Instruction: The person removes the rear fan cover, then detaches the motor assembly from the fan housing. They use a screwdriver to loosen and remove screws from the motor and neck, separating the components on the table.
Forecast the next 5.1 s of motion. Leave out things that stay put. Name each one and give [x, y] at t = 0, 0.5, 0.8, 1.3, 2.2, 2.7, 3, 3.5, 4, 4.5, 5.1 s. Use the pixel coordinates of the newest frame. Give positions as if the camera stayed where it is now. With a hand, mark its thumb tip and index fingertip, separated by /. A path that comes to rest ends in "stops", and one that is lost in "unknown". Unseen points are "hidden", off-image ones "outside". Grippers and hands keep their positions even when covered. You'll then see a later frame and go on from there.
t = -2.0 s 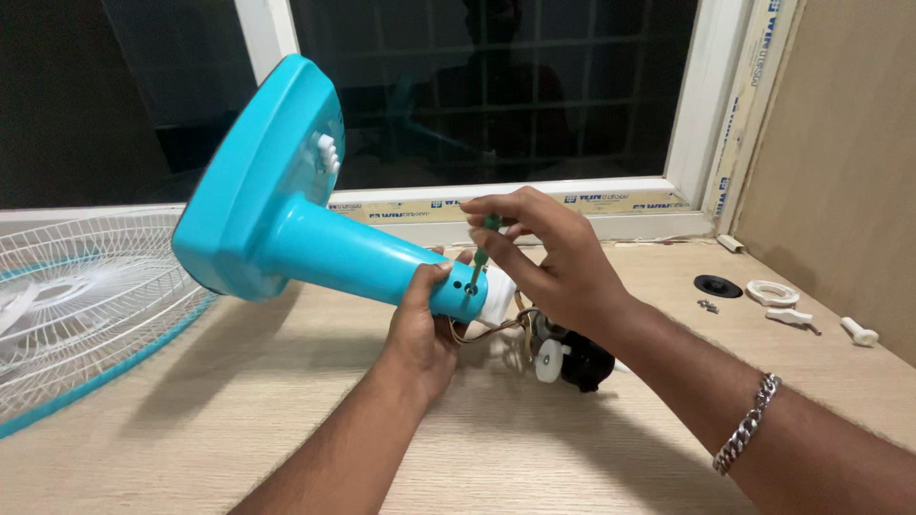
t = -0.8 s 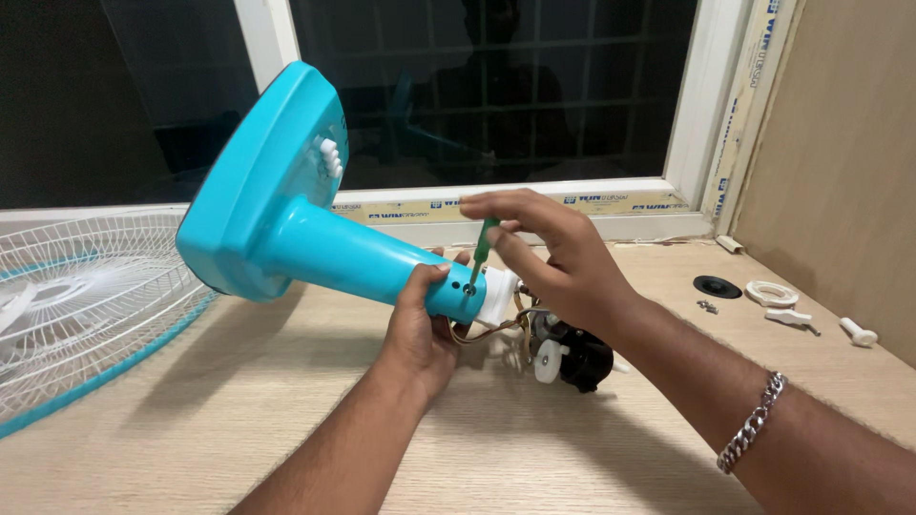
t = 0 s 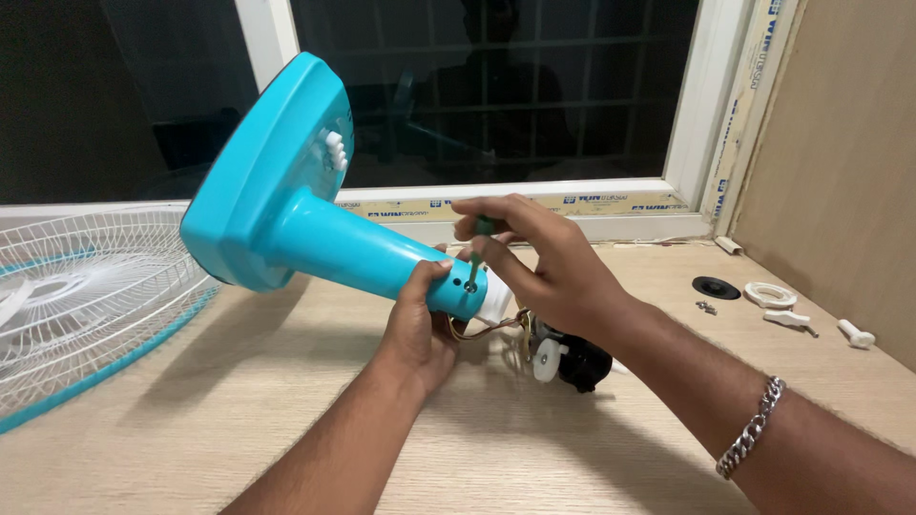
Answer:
turquoise fan base with neck: [309, 220] [305, 211] [306, 207] [305, 207] [307, 207] [306, 212] [309, 229] [317, 258] [329, 253] stops
green-handled screwdriver: [481, 240] [496, 235] [491, 233] [493, 240] [502, 242] [501, 237] [495, 245] [495, 236] [554, 223] [550, 218] [500, 274]
black and silver fan motor assembly: [570, 353] [574, 350] [573, 350] [572, 351] [572, 351] [570, 349] [564, 348] [555, 340] [554, 330] [556, 330] [563, 348]
left hand: [446, 266]/[443, 253] [456, 258]/[454, 239] [458, 259]/[455, 243] [457, 261]/[454, 244] [456, 261]/[455, 246] [455, 256]/[452, 246] [444, 259]/[452, 253] [433, 259]/[453, 279] [452, 269]/[466, 293] [455, 271]/[460, 292] [466, 282]/[474, 296]
right hand: [475, 253]/[456, 213] [498, 227]/[478, 205] [487, 239]/[472, 203] [484, 255]/[476, 209] [487, 253]/[477, 223] [485, 254]/[476, 209] [493, 254]/[467, 228] [497, 230]/[485, 201] [559, 186]/[542, 175] [549, 180]/[532, 174] [479, 292]/[474, 263]

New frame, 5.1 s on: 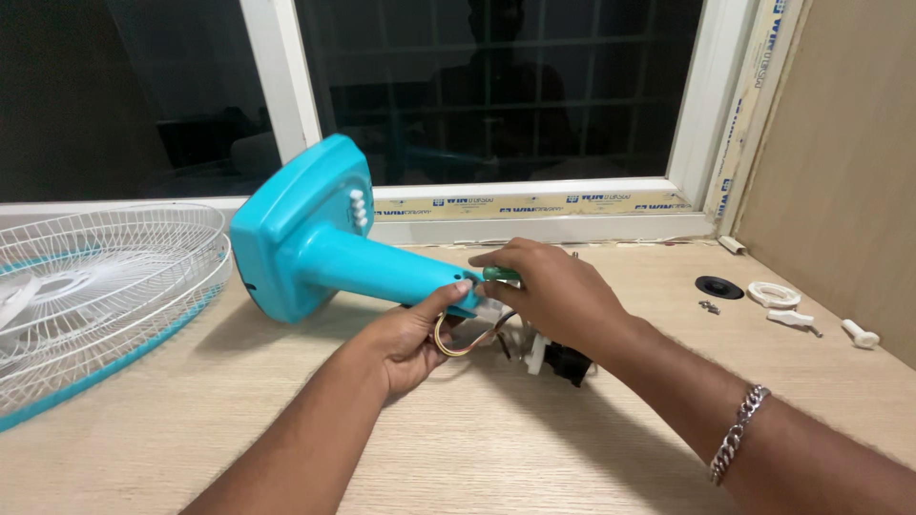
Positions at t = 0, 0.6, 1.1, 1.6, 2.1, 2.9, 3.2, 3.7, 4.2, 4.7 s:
turquoise fan base with neck: [323, 252] [312, 231] [311, 232] [335, 242] [344, 248] [334, 259] stops
green-handled screwdriver: [498, 275] [490, 273] [493, 279] [503, 269] [503, 255] [526, 199] [487, 243] [519, 210] [570, 204] [544, 217]
black and silver fan motor assembly: [560, 348] [575, 355] [580, 357] [577, 353] [576, 347] [578, 330] stops
long metal bolt: hidden hidden hidden hidden [489, 271] hidden hidden hidden [504, 221] [493, 229]
small metal nut: hidden hidden hidden hidden hidden [424, 262] [449, 271] hidden hidden hidden
left hand: [464, 283]/[473, 297] [476, 295]/[477, 284] [483, 297]/[483, 286] [478, 285]/[482, 292] [479, 281]/[479, 306] [347, 220]/[411, 221] [358, 237]/[447, 219] [438, 195]/[464, 186] [507, 242]/[505, 212] [495, 247]/[492, 228]
right hand: [477, 292]/[472, 264] [493, 291]/[501, 276] [488, 306]/[500, 284] [492, 285]/[500, 265] [494, 267]/[486, 259] [474, 225]/[476, 218] [462, 269]/[471, 252] [489, 233]/[488, 231] [513, 216]/[502, 226] [500, 240]/[498, 245]

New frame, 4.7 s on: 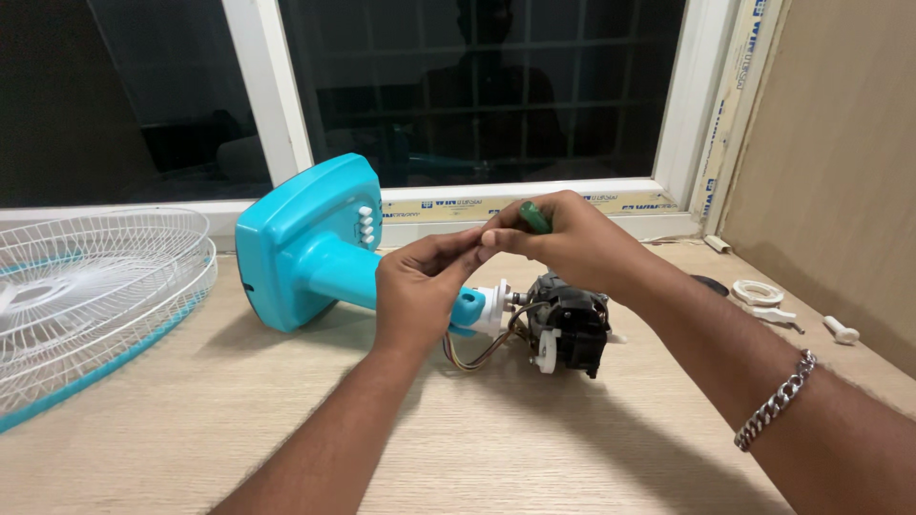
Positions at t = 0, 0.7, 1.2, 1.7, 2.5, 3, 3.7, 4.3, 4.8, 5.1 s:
green-handled screwdriver: [534, 217] [520, 227] [542, 216] [527, 240] [526, 255] [528, 252] [534, 254] stops
long metal bolt: [483, 229] [468, 241] [478, 232] [480, 244] [482, 252] stops
left hand: [484, 248]/[482, 228] [471, 256]/[469, 236] [468, 248]/[464, 234] [472, 257]/[472, 235] [472, 246]/[474, 245] [473, 250]/[475, 248] [480, 267]/[469, 235] [476, 260]/[475, 248] [480, 252]/[483, 247] [485, 262]/[479, 230]
right hand: [489, 241]/[487, 246] [481, 240]/[479, 240] [497, 237]/[490, 227] [495, 253]/[486, 241] [488, 258]/[484, 248] [490, 261]/[488, 252] [496, 260]/[492, 250] [500, 255]/[499, 247] [501, 263]/[502, 255] [503, 264]/[506, 256]

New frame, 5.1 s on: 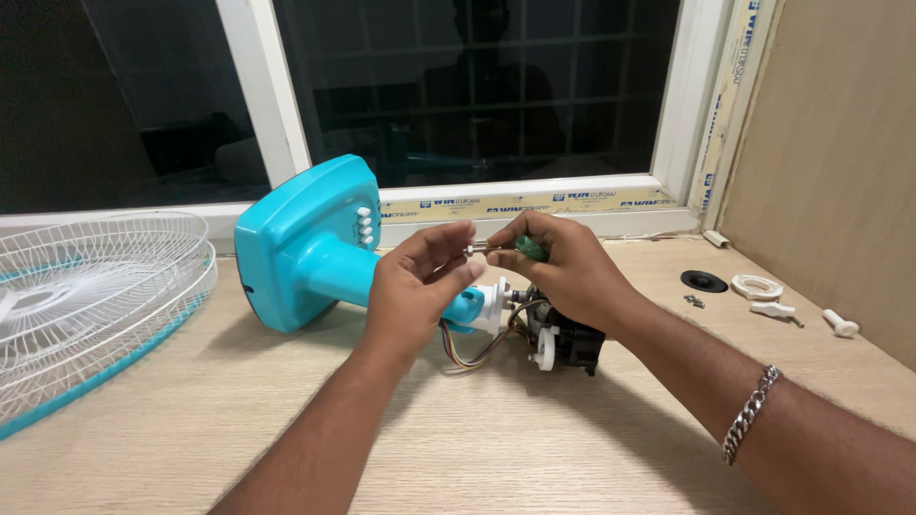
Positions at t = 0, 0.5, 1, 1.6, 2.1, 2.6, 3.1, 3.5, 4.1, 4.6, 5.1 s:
left hand: [478, 260]/[472, 228] [479, 264]/[470, 225] [472, 257]/[469, 239] [469, 251]/[470, 246] [473, 256]/[472, 250] [479, 263]/[475, 242] [477, 260]/[477, 243] [477, 260]/[476, 257] [487, 271]/[484, 241] [485, 262]/[476, 240] [476, 249]/[469, 241]

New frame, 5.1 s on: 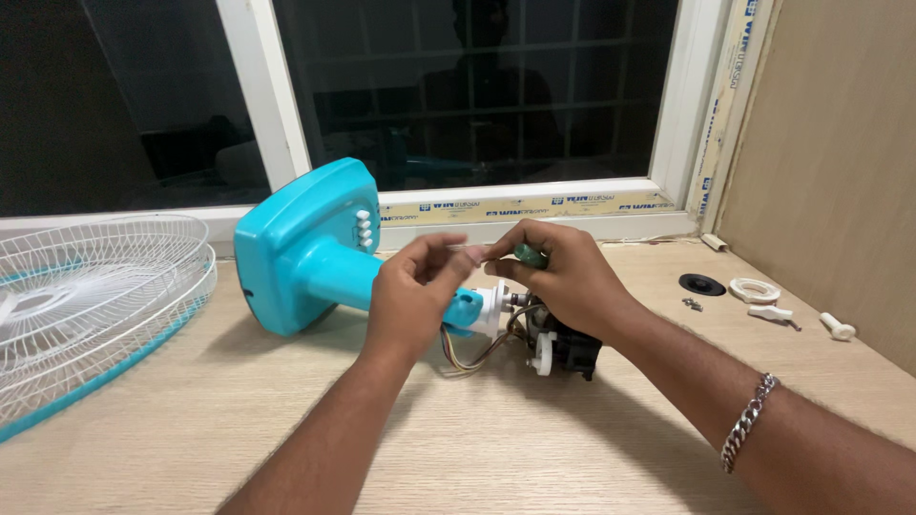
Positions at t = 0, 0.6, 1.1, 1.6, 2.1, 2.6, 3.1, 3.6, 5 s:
green-handled screwdriver: [530, 255] [529, 256] [529, 258] [532, 259] [559, 239] [680, 231] [775, 272] [752, 301] [603, 287]
long metal bolt: [482, 257] [482, 257] [485, 259] [487, 255] [500, 239] [623, 224] hidden hidden [754, 317]
left hand: [475, 254]/[468, 246] [473, 255]/[474, 253] [477, 260]/[470, 244] [477, 261]/[457, 224] [474, 244]/[464, 224] [569, 259]/[564, 246] [649, 255]/[643, 248] [659, 264]/[651, 251] [401, 284]/[399, 296]
right hand: [498, 265]/[498, 259] [493, 268]/[495, 259] [497, 267]/[497, 261] [499, 269]/[501, 260] [510, 253]/[517, 244] [631, 246]/[634, 244] [737, 281]/[730, 273] [727, 319]/[730, 312] [555, 287]/[564, 283]

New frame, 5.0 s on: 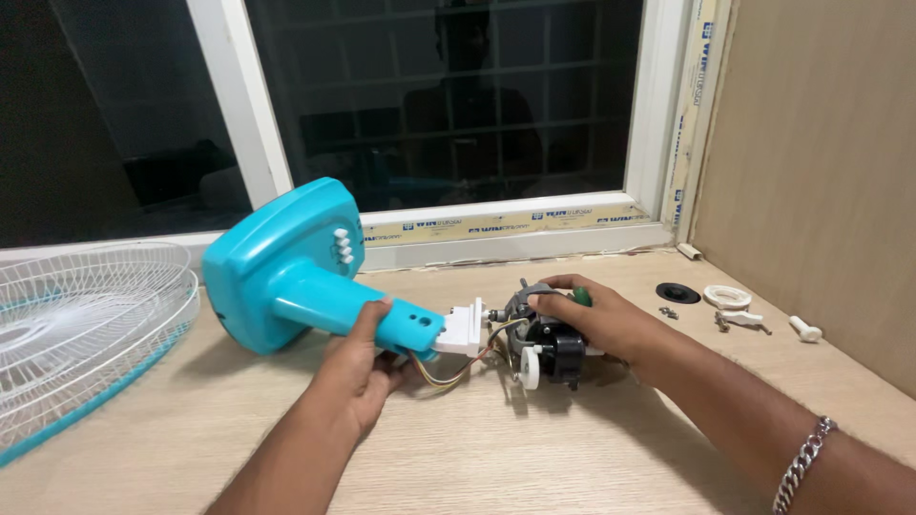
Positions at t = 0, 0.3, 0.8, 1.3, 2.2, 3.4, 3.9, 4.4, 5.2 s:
turquoise fan base with neck: [303, 286] [264, 292] [284, 292] stops
green-handled screwdriver: [581, 298] [588, 299] [588, 302] [616, 285] [579, 319] [541, 306] [531, 302] [584, 272] [709, 309]
black and silver fan motor assembly: [548, 340] [546, 339] [544, 335] [540, 331] [519, 321] [506, 318] [506, 318] [516, 317] [519, 315]
left hand: [385, 301]/[384, 313] [357, 302]/[358, 314] [379, 316]/[356, 315] [479, 358]/[465, 279] [482, 369]/[485, 320] [505, 360]/[486, 306] [495, 358]/[487, 302] [498, 348]/[486, 297] [517, 354]/[505, 282]
right hand: [535, 299]/[545, 295] [538, 296]/[556, 295] [542, 290]/[559, 294] [577, 291]/[589, 309] [540, 345]/[552, 348] [503, 324]/[517, 327] [500, 319]/[518, 329] [543, 289]/[553, 294] [684, 331]/[703, 332]

